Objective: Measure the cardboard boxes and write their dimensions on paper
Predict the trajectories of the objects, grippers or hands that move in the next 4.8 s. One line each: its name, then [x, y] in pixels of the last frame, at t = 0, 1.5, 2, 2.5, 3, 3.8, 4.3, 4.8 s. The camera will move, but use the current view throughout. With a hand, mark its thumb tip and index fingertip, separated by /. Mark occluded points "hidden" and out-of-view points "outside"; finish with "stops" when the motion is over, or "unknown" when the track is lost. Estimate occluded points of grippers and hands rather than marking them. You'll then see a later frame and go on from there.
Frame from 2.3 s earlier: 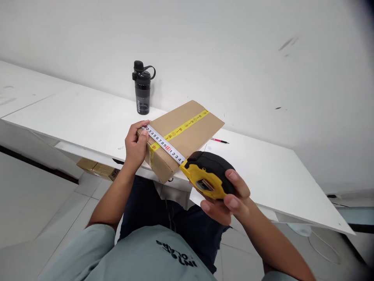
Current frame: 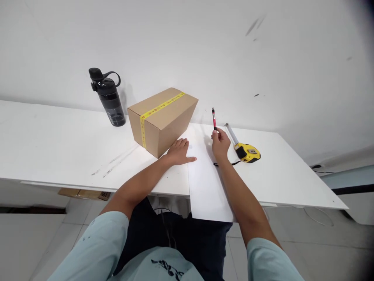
red and black pen: [214, 122] [208, 142] stops
right hand: [215, 131]/[216, 128] [210, 134]/[211, 129] [193, 143]/[193, 144] [192, 145]/[194, 149] stops

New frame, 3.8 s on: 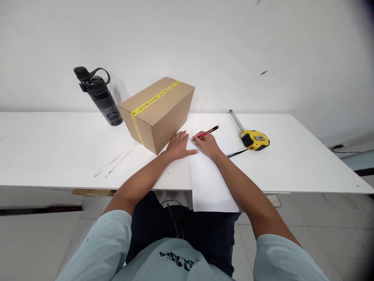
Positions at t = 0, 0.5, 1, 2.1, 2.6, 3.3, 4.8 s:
yellow and black tape measure: [255, 140] [255, 140] [255, 140] [255, 140] [255, 140] [255, 140] [245, 137]
left hand: [198, 151]/[188, 135] [198, 151]/[188, 135] [197, 151]/[188, 135] [197, 151]/[188, 135] [198, 151]/[188, 135] [197, 151]/[188, 134] [187, 144]/[188, 135]
right hand: [192, 138]/[195, 140] [193, 138]/[196, 141] [194, 138]/[196, 140] [194, 138]/[196, 141] [194, 138]/[196, 141] [204, 135]/[202, 130] [238, 131]/[248, 131]

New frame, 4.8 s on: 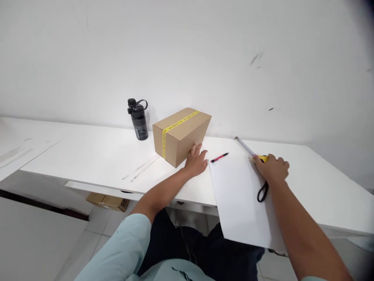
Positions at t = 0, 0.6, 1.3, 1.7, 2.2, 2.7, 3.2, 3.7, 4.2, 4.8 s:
cardboard box with yellow tape: [180, 136] [175, 143] [190, 143] [202, 149] [202, 149] [202, 149] [202, 149] [205, 149] [209, 147] [210, 148]
yellow and black tape measure: [264, 161] [263, 168] [264, 164] [268, 158] [260, 153] [236, 148] [231, 146] [243, 145] [263, 148] [273, 152]
left hand: [206, 161]/[206, 154] [157, 133]/[142, 127] [166, 135]/[157, 132] [180, 148]/[175, 134] [173, 144]/[173, 132] [180, 154]/[188, 143] [177, 160]/[180, 137] [196, 168]/[186, 144] [193, 163]/[189, 145] [192, 162]/[187, 144]
right hand: [257, 156]/[268, 158] [253, 163]/[266, 159] [255, 161]/[270, 155] [260, 157]/[279, 149] [248, 161]/[260, 151] [244, 158]/[244, 154] [246, 152]/[236, 149] [245, 157]/[240, 154] [248, 162]/[235, 159] [254, 167]/[246, 160]

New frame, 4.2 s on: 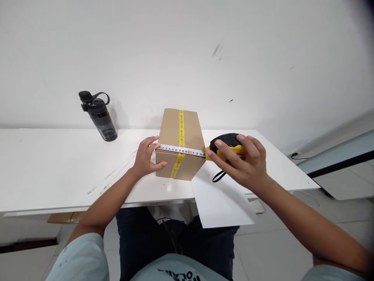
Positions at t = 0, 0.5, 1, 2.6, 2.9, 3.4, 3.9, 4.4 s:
cardboard box with yellow tape: [180, 145] [181, 145] [180, 145] hidden [171, 154] [152, 162] [160, 165] [154, 170]
yellow and black tape measure: [227, 148] [234, 148] [226, 145] [206, 173] [217, 176] [207, 161] [218, 136] [182, 141]
right hand: [215, 155]/[204, 155] [220, 158]/[214, 154] [216, 153]/[205, 151] [201, 183]/[195, 174] [212, 180]/[206, 178] [198, 167]/[198, 158] [205, 143]/[192, 148] [175, 155]/[160, 159]

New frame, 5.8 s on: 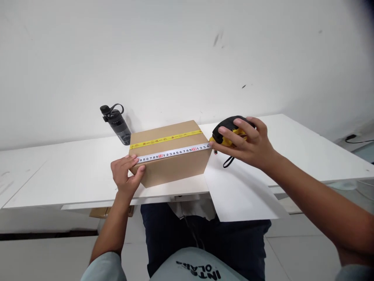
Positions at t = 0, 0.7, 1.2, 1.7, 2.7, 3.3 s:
yellow and black tape measure: [231, 133] [232, 131] [231, 133] [230, 133] [263, 119] [260, 138]
left hand: [144, 164]/[137, 161] [143, 164]/[137, 160] [144, 164]/[138, 159] [143, 165]/[138, 160] [135, 171]/[117, 159] [145, 172]/[142, 158]
right hand: [221, 144]/[209, 144] [217, 141]/[212, 138] [212, 143]/[213, 136] [215, 144]/[208, 140] [234, 131]/[236, 122] [242, 143]/[244, 128]

